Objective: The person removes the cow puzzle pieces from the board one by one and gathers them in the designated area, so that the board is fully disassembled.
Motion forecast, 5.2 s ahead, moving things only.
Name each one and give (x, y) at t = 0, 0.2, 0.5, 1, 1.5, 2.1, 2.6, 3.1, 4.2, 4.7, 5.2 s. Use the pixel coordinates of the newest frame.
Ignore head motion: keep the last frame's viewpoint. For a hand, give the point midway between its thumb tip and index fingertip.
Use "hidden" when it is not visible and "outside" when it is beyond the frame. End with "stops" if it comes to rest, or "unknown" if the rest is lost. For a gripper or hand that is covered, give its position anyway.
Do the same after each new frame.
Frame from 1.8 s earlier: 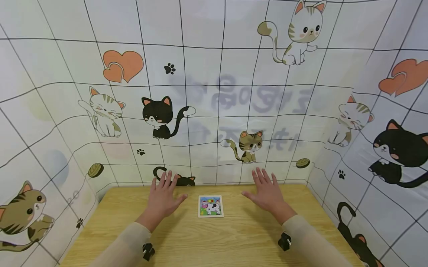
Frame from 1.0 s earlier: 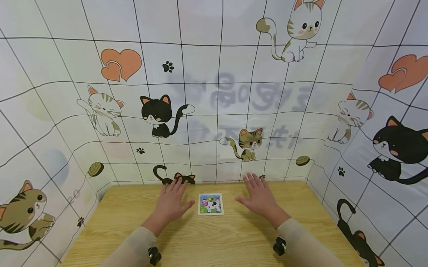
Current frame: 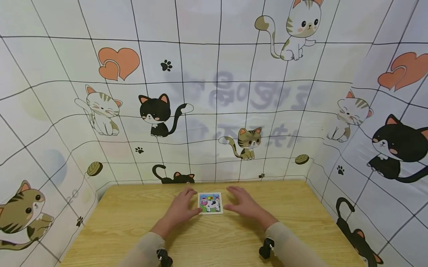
right hand: (228, 197) (226, 199) (225, 199) (221, 198) (217, 198) (209, 196) (203, 199) stops

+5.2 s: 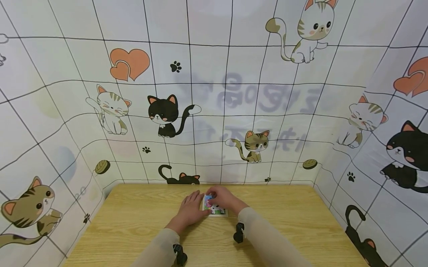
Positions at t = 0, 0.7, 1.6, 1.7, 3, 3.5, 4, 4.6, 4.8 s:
blue and pink puzzle piece: (209, 198) (210, 198) (221, 195) (222, 195) (238, 193) (239, 192) (239, 193) (239, 197) (239, 197)
right hand: (210, 199) (211, 200) (223, 197) (224, 197) (241, 194) (243, 193) (243, 194) (242, 198) (242, 198)

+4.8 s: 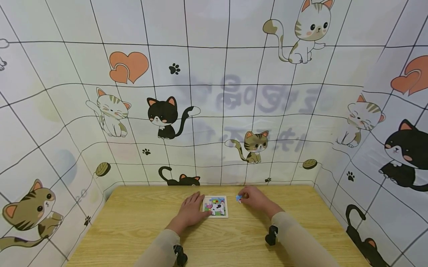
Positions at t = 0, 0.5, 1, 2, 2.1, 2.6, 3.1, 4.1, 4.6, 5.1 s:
right hand: (242, 199) (243, 199) (241, 195) (221, 200) (219, 200) (214, 202) stops

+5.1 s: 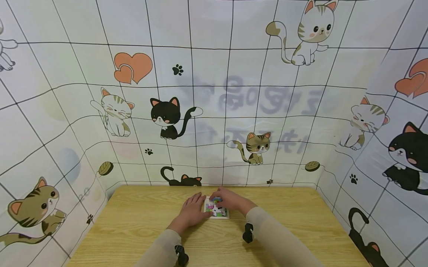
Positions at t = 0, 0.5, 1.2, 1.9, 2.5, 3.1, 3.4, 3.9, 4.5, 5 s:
blue and yellow puzzle piece: (217, 200) (217, 199) (219, 199) (223, 199) (228, 197) (235, 195) (240, 195) (247, 194) (253, 194) (255, 196)
right hand: (215, 203) (217, 201) (219, 201) (224, 201) (229, 199) (237, 196) (241, 195) (248, 195) (255, 195) (257, 197)

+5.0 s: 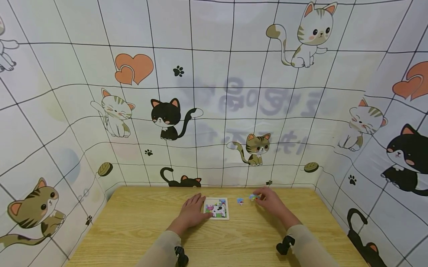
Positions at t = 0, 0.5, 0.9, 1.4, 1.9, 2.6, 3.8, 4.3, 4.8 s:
right hand: (257, 198) (255, 200) (254, 201) (254, 201) (255, 200) (252, 198) (229, 203) (224, 205) (223, 206)

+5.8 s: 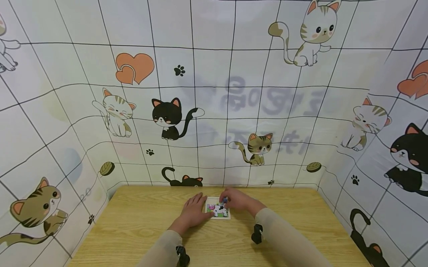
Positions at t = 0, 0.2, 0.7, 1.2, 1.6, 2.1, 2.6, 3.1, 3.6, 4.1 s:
blue and white puzzle piece: (225, 200) (225, 200) (225, 200) (225, 200) (226, 199) (229, 199) (238, 198) (244, 197) (251, 196) (256, 197)
right hand: (225, 205) (224, 203) (225, 202) (225, 201) (227, 200) (230, 200) (237, 199) (244, 197) (252, 197) (259, 197)

